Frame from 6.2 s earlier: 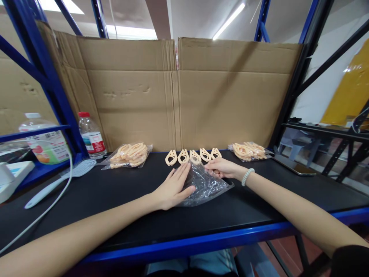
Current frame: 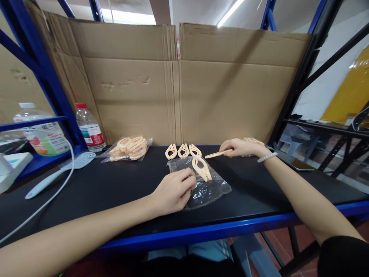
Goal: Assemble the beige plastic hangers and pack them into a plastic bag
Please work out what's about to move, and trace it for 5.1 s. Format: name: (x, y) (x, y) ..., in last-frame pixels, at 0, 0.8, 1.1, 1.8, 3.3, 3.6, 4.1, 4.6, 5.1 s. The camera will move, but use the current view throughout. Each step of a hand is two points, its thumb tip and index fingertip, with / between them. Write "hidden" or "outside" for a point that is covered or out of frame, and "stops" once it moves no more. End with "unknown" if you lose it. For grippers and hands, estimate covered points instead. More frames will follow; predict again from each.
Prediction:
clear plastic bag: (201, 185) (191, 178) (191, 177) (192, 175) (198, 185) (198, 185) (199, 187) (199, 188) (194, 187)
beige folding hanger: (218, 154) (200, 188) (191, 176) (174, 171) stops
beige folding hanger: (195, 151) (195, 151) (195, 151) (195, 151) (197, 151) (204, 157) (212, 156) (215, 149) (201, 179)
left hand: (188, 188)/(194, 191) (189, 181)/(194, 186) (189, 182)/(194, 186) (189, 183)/(197, 187) (182, 178)/(188, 172) (181, 179)/(188, 172) (190, 194)/(193, 188) (189, 186)/(200, 186) (184, 184)/(201, 174)
right hand: (225, 155)/(222, 155) (209, 191)/(206, 193) (198, 195)/(195, 197) (192, 200)/(184, 188) (207, 153)/(194, 153) (203, 158)/(199, 155) (221, 158)/(214, 155) (222, 138)/(223, 133) (209, 190)/(211, 200)

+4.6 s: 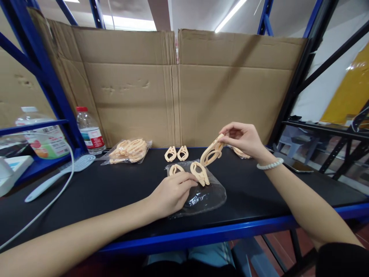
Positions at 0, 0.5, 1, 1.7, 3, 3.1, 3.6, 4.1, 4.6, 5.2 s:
clear plastic bag: (198, 191) (193, 190) (193, 192) (194, 189) (191, 196) (190, 196) (191, 199) (191, 198) (191, 198) (184, 197)
beige folding hanger: (212, 152) (199, 182) (193, 168) (189, 179) (189, 179) (189, 179) (189, 179) (189, 179) (189, 179) hidden
beige folding hanger: (183, 153) (183, 153) (183, 153) (187, 156) (185, 212) (182, 201) (169, 182) stops
beige folding hanger: (170, 154) (170, 154) (170, 154) (170, 154) (170, 154) (170, 154) (170, 154) (179, 154) (196, 156) (189, 177)
left hand: (187, 188)/(199, 188) (183, 187)/(199, 177) (183, 191)/(198, 185) (178, 196)/(186, 196) (167, 208)/(179, 200) (168, 209)/(178, 200) (166, 210)/(179, 207) (164, 212)/(179, 211) (166, 211)/(184, 200) (163, 212)/(183, 193)
right hand: (220, 141)/(221, 136) (207, 193)/(209, 203) (198, 184)/(201, 184) (193, 154)/(187, 154) (201, 232)/(209, 244) (191, 216)/(195, 225) (188, 159)/(182, 163) unknown

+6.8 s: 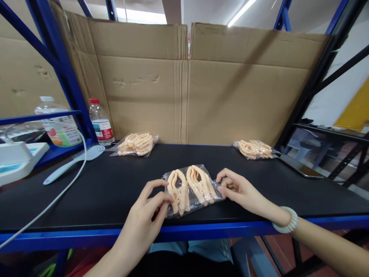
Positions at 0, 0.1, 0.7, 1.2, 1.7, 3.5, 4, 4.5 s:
clear plastic bag: (191, 191) (191, 190) (195, 198) (184, 192) (135, 144) (143, 134) stops
beige folding hanger: (178, 191) (178, 191) (182, 198) (170, 195) (134, 148) hidden hidden hidden
beige folding hanger: (200, 184) (200, 184) (204, 191) (199, 190) (155, 148) hidden hidden hidden
clear plastic hanger bag: (254, 148) (254, 148) (254, 148) (254, 148) (254, 148) (253, 144) (250, 144) (220, 137)
right hand: (219, 188)/(217, 183) (220, 189)/(217, 193) (229, 214)/(217, 204) (222, 182)/(217, 190) (161, 133)/(160, 135) (263, 143)/(265, 147) (250, 144)/(254, 144) (220, 143)/(220, 141)

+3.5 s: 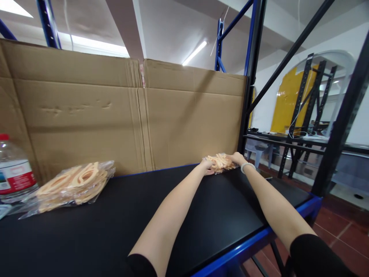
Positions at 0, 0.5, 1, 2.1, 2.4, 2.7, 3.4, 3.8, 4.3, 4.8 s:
clear plastic hanger bag: (219, 162) (215, 163) (181, 165) (166, 201) (163, 201) (165, 199) (162, 188) (152, 160) (87, 164) (91, 165)
right hand: (228, 157)/(231, 160) (217, 161)/(221, 160) (189, 166)/(189, 164) (184, 187)/(177, 179) (198, 197)/(190, 195) (206, 208)/(190, 197) (185, 187)/(182, 185) (182, 184)/(182, 179) (183, 188)/(179, 175) (181, 191)/(174, 179)

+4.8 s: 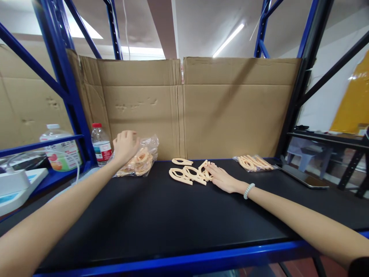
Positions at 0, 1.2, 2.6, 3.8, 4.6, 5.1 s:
clear plastic hanger bag: (145, 147) (137, 151) stops
beige folding hanger: (180, 176) (188, 166) (173, 168) stops
beige folding hanger: (205, 171) (202, 163) stops
beige folding hanger: hidden hidden (199, 198) (195, 177) (210, 181) (212, 185)
left hand: (138, 139)/(135, 134) (187, 167)/(191, 164) (195, 193)/(195, 192) (193, 182)/(192, 185) (198, 189)/(193, 190) (198, 191)/(200, 195)
right hand: (212, 179)/(204, 167) (202, 173)/(198, 164) (198, 192)/(199, 165) (202, 191)/(197, 184) (205, 186)/(211, 183) (204, 188)/(204, 191)

